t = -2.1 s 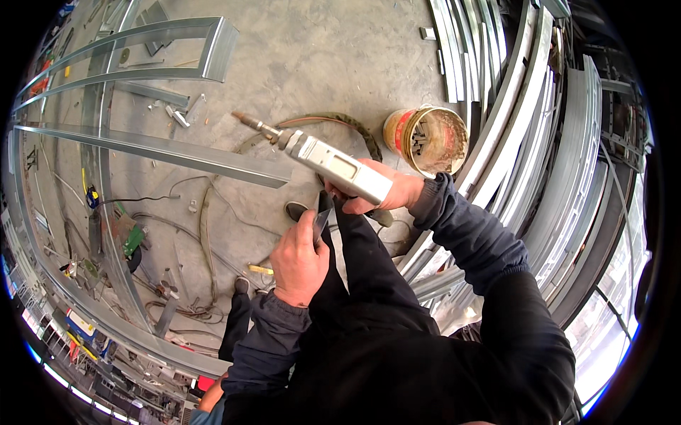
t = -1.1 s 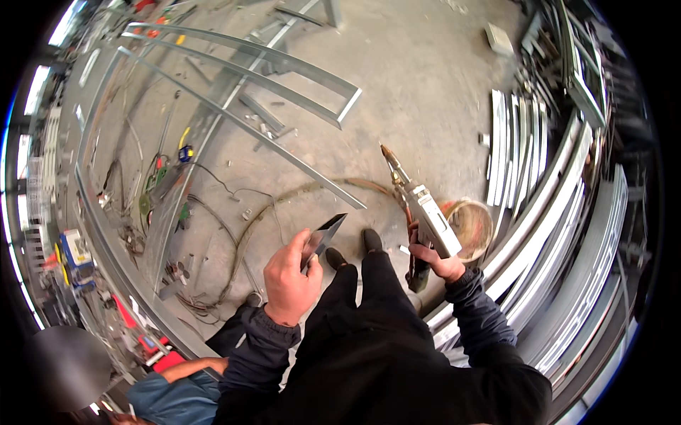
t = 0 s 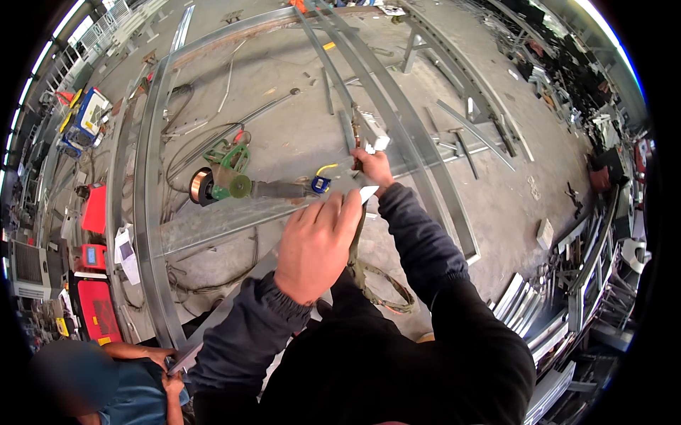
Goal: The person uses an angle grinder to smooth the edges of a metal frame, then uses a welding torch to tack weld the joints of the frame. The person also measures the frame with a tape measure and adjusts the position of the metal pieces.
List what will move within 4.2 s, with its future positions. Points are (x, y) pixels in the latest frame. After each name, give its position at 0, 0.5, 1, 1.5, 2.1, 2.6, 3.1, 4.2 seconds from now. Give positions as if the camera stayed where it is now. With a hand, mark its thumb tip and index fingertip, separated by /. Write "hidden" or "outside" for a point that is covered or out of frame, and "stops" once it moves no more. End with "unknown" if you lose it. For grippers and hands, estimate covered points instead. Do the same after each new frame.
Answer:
silver welding torch with cable: (370, 134) (330, 130) (318, 136) stops
angle grinder with green disc: (269, 189) (269, 189) (269, 189) (269, 189) (271, 181) (298, 213) (288, 219) (304, 203)
long galvanized metal bar: (253, 280) (226, 204) (206, 210) (202, 224) (188, 240) (181, 250) (183, 256) (180, 256)
left hand: (342, 223)/(353, 192) (271, 207)/(277, 187) (252, 212)/(254, 197) (249, 228)/(251, 209) (239, 235)/(229, 205) (241, 227)/(230, 198) (232, 241)/(215, 217) (319, 247)/(307, 236)
right hand: (355, 153)/(356, 155) (321, 148)/(336, 138) (327, 150)/(327, 141) (281, 183)/(279, 166) (265, 187)/(269, 178) (293, 221)/(296, 215) (286, 216)/(285, 214) (313, 188)/(300, 201)

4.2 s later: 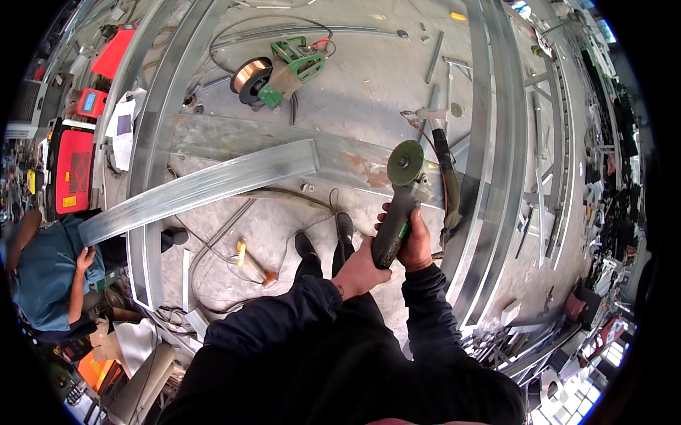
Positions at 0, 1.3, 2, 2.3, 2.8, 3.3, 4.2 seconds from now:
angle grinder with green disc: (399, 210) (394, 219) (366, 212) (362, 208) (361, 214) (364, 210) (349, 188)
long galvanized metal bar: (198, 186) (194, 188) (218, 191) (218, 194) (217, 195) (216, 195) (211, 196)
left hand: (389, 273)/(376, 242) (260, 195)/(255, 149) (247, 203)/(253, 158) (247, 206)/(253, 160) stops
right hand: (424, 207)/(393, 201) (384, 224)/(388, 217) (362, 236)/(379, 221) (360, 229)/(375, 213) (359, 238)/(373, 221) (361, 233)/(376, 218) (350, 212)/(363, 195)

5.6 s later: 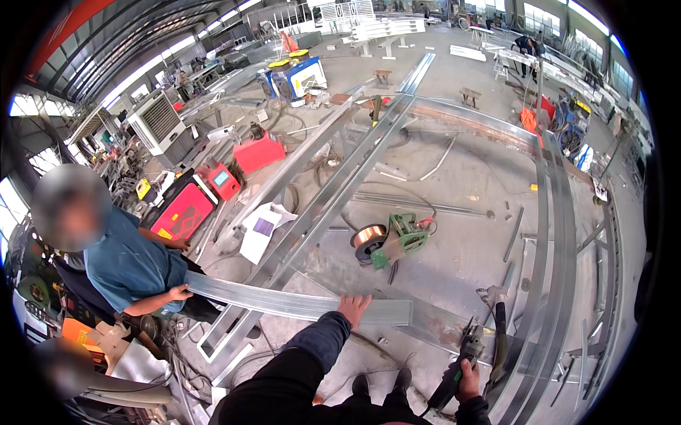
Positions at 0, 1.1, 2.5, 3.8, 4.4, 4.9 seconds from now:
angle grinder with green disc: (464, 359) (482, 349) (476, 378) (484, 357) (449, 319) (443, 321)
left hand: (357, 319)/(369, 296) (343, 329)/(344, 310) (297, 266)/(290, 255) (447, 380)/(450, 364) (436, 374)/(431, 343) (339, 323)/(343, 298)
right hand: (465, 361)/(461, 361) (487, 340)/(481, 341) (492, 367)/(481, 370) (499, 349)/(488, 343) (431, 333)/(447, 315) (438, 338)/(442, 330)

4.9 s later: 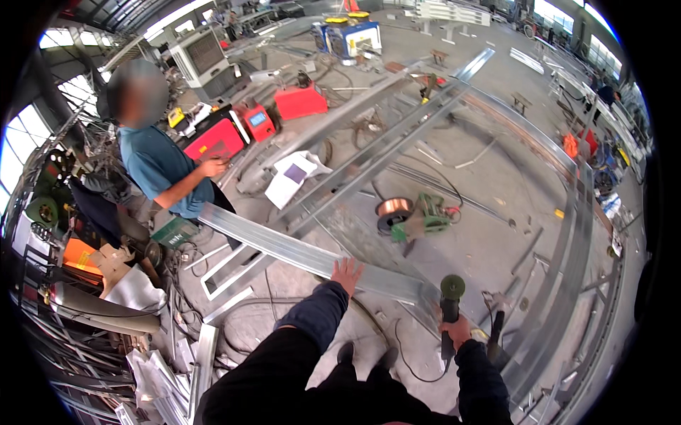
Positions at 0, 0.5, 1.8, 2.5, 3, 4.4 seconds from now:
angle grinder with green disc: (450, 310) (436, 299) (437, 299) (443, 308) stops
long galvanized metal bar: (311, 259) (306, 262) (299, 286) (300, 309) (309, 317) (299, 329)
left hand: (351, 286)/(362, 262) (348, 276)/(359, 257) (329, 308)/(353, 286) (340, 340)/(368, 314) (345, 355)/(376, 328) (285, 314)/(291, 314)
right hand: (440, 326)/(446, 319) (432, 319)/(444, 305) (434, 317)/(447, 302) (395, 351)/(407, 324) (384, 360)/(386, 342) (377, 398)/(373, 381)

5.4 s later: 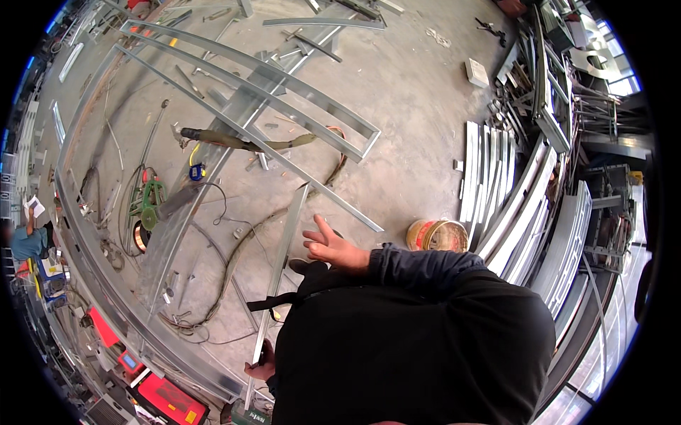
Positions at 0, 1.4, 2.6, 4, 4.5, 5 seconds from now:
silver welding torch with cable: (182, 134) (182, 134) (169, 117) (440, 232) (437, 245) (427, 249)
long galvanized metal bar: (277, 278) (287, 291) (289, 316) (307, 311) (309, 306) (306, 300)
left hand: (242, 363)/(251, 356) (280, 372)/(285, 367) (277, 380)/(281, 372) (273, 349)/(280, 342) (272, 344)/(279, 338) (267, 344)/(272, 343)
right hand: (311, 246)/(315, 220) (283, 221)/(281, 216) (199, 155)/(203, 139) (425, 253)/(424, 234) (428, 258)/(424, 246) (420, 262)/(415, 258)

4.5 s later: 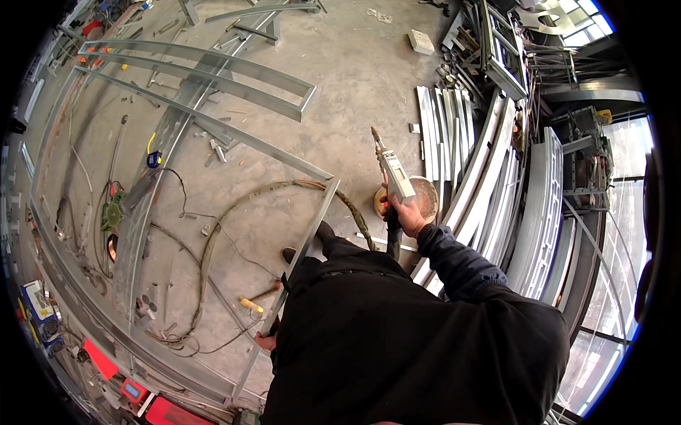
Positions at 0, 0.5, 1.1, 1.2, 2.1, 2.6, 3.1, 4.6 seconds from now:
silver welding torch with cable: (395, 177) (389, 188) (378, 193) (377, 196) (369, 196) (367, 198) (368, 195) (366, 191)
left hand: (254, 331)/(261, 324) (249, 332)/(253, 329) (245, 329)/(250, 327) (245, 330)/(250, 327) (243, 326)/(248, 323) (243, 324)/(248, 320) (243, 323)/(248, 315) (247, 323)/(257, 314)
right hand: (390, 194)/(384, 187) (383, 204)/(378, 202) (375, 213)/(373, 207) (374, 214)/(374, 213) (369, 222)/(365, 214) (369, 221)/(365, 216) (370, 219)/(365, 210) (369, 216)/(366, 209)

